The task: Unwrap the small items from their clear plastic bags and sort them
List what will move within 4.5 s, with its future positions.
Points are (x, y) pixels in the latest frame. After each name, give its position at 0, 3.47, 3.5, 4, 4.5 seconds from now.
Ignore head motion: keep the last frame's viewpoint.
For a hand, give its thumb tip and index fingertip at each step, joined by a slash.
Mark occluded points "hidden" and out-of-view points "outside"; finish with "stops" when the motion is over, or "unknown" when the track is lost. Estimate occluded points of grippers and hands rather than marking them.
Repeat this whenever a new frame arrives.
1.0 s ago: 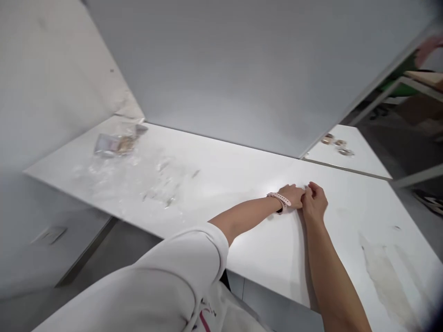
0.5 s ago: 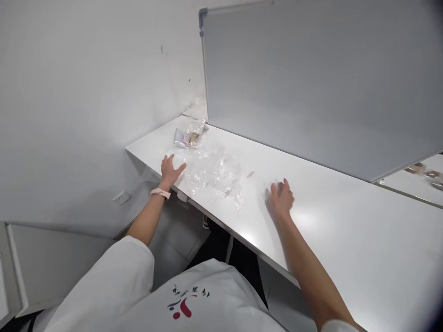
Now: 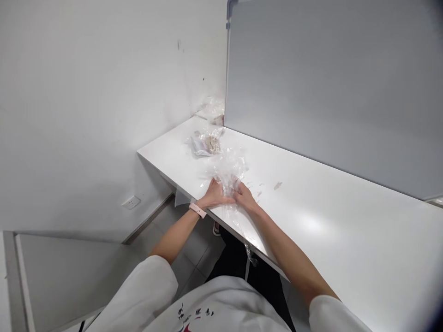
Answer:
bunch of crumpled clear plastic wrappers: (228, 173) (207, 106) (207, 105) (211, 105) (211, 105)
silver and green foil pouch: (200, 146) (200, 146) (200, 146) (237, 169) (275, 193)
large clear plastic wrapping sheet: (199, 147) (199, 147) (199, 147) (237, 171) (275, 196)
purple packet: hidden (217, 138) (217, 138) (236, 159) (308, 190)
crinkled clear plastic wrapping sheet: hidden (217, 138) (217, 138) (236, 159) (311, 195)
gold snack packet: (213, 144) (213, 144) (213, 144) (247, 157) (283, 184)
reddish-brown item in clear plastic: (217, 133) hidden hidden (240, 145) (257, 153)
left hand: (234, 202)/(231, 180) (214, 126)/(211, 116) (214, 127)/(211, 116) (229, 151)/(233, 147) unknown
right hand: (233, 192)/(229, 183) (244, 185)/(240, 192) (245, 185)/(241, 192) (264, 180)/(271, 173) (280, 193)/(283, 184)

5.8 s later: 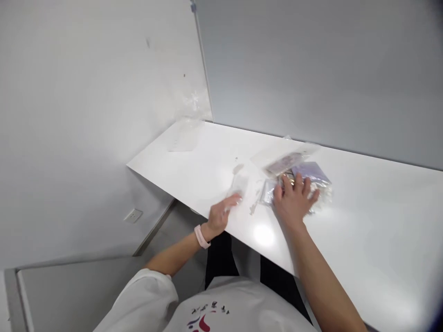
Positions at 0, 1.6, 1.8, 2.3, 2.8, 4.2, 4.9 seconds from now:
small round gold item: (239, 185) (419, 264) (401, 259) (395, 262) (370, 249) outside outside
clear plastic wrapping sheet: (239, 185) (425, 274) (401, 275) (389, 279) (371, 264) (403, 286) (407, 290)
silver and green foil pouch: (272, 193) (293, 200) stops
large clear plastic wrapping sheet: (270, 195) (292, 202) stops
left hand: (225, 206)/(233, 201) (401, 291)/(397, 272) (390, 284)/(386, 270) (349, 255)/(347, 254) (344, 251)/(336, 259) (319, 254)/(310, 267) (315, 251)/(311, 265)

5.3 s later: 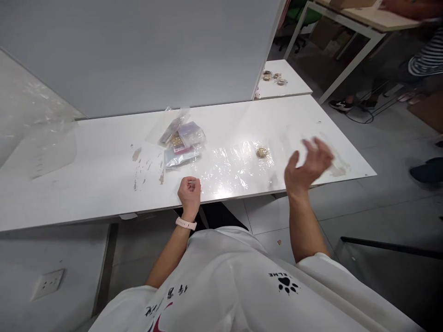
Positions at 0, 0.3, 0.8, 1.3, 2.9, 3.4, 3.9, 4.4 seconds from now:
small round gold item: (262, 152) (261, 152) (274, 112) (265, 99) stops
clear plastic wrapping sheet: (235, 168) (235, 166) (246, 164) (257, 164) (71, 161) (59, 157) (76, 166) (76, 166)
silver and green foil pouch: (181, 158) (181, 158) (181, 158) (181, 158) (181, 158) (181, 158) (190, 155) (218, 169)
large clear plastic wrapping sheet: (181, 160) (181, 160) (181, 160) (181, 160) (181, 160) (181, 160) (190, 156) (218, 171)
left hand: (198, 181)/(197, 183) (193, 182)/(192, 182) (194, 183)/(194, 182) (195, 181)/(193, 183) (89, 178)/(73, 169) (107, 164)/(92, 155) (192, 164)/(186, 149) (213, 184)/(210, 171)
right hand: (295, 153)/(302, 143) (261, 158)/(255, 153) (277, 101)/(274, 104) (298, 133)/(300, 134) (212, 190)/(210, 178) (229, 177)/(224, 172) (229, 178)/(223, 177) (222, 178)/(219, 176)

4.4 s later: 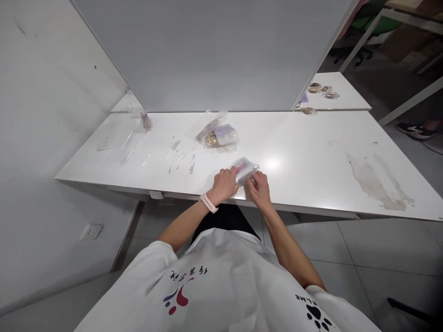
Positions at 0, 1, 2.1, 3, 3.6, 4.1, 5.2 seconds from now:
silver and green foil pouch: (244, 170) (241, 177) (253, 159) (239, 176) (261, 170) (243, 168) (242, 163)
large clear plastic wrapping sheet: (244, 171) (243, 175) (272, 177) (280, 182) (288, 183) (288, 186) (287, 182)
left hand: (236, 182)/(235, 170) (243, 186)/(236, 171) (270, 201)/(272, 192) (242, 162)/(244, 160) (254, 184)/(257, 171) unknown
right hand: (247, 178)/(243, 177) (258, 158)/(260, 154) (287, 179)/(290, 165) (246, 180)/(242, 168) (267, 175)/(275, 161) (239, 187)/(236, 174) (241, 168)/(241, 168)

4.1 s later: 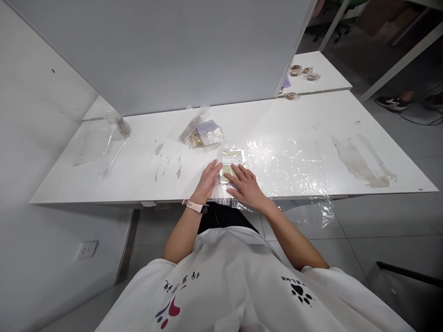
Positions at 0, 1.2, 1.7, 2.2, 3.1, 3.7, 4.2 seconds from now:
silver and green foil pouch: (232, 166) (230, 161) (310, 122) stops
large clear plastic wrapping sheet: (277, 180) (276, 175) (263, 174) (261, 180) (113, 176) (127, 171) (115, 160)
purple packet: (210, 133) (210, 133) (210, 133) (210, 133) (210, 133) (211, 131) (239, 153)
crinkled clear plastic wrapping sheet: (211, 135) (211, 135) (211, 135) (211, 135) (211, 135) (213, 135) (240, 157)
right hand: (229, 187)/(225, 174) (229, 166)/(230, 166) (305, 124)/(305, 125) (296, 165)/(303, 157) (147, 150)/(144, 149) (224, 143)/(218, 134) (247, 162)/(244, 155)

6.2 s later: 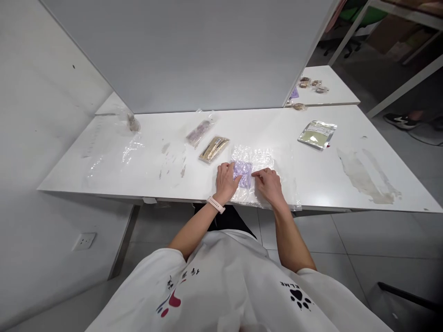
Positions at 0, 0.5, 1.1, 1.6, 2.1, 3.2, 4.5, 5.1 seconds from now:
purple packet: (242, 174) (229, 172) (252, 160) (362, 113) (316, 133) stops
crinkled clear plastic wrapping sheet: (262, 175) (268, 179) (266, 182) (266, 176) (267, 177) (135, 167) (130, 169) (130, 169)
gold snack packet: (215, 149) (215, 149) (215, 149) (215, 149) (215, 149) (220, 147) (228, 180) (232, 182)
folded clear plastic wrapper: (215, 150) (215, 150) (215, 150) (215, 150) (215, 150) (218, 147) (239, 197) (225, 204)
left hand: (239, 175)/(235, 162) (218, 163)/(227, 171) (220, 179)/(218, 169) (219, 177)/(219, 172) (220, 178)/(220, 177) (156, 166)/(149, 160) (218, 163)/(227, 164) (228, 161)/(241, 177)
right hand: (257, 177)/(251, 176) (227, 187)/(226, 172) (254, 162)/(248, 164) (353, 131)/(359, 117) unknown

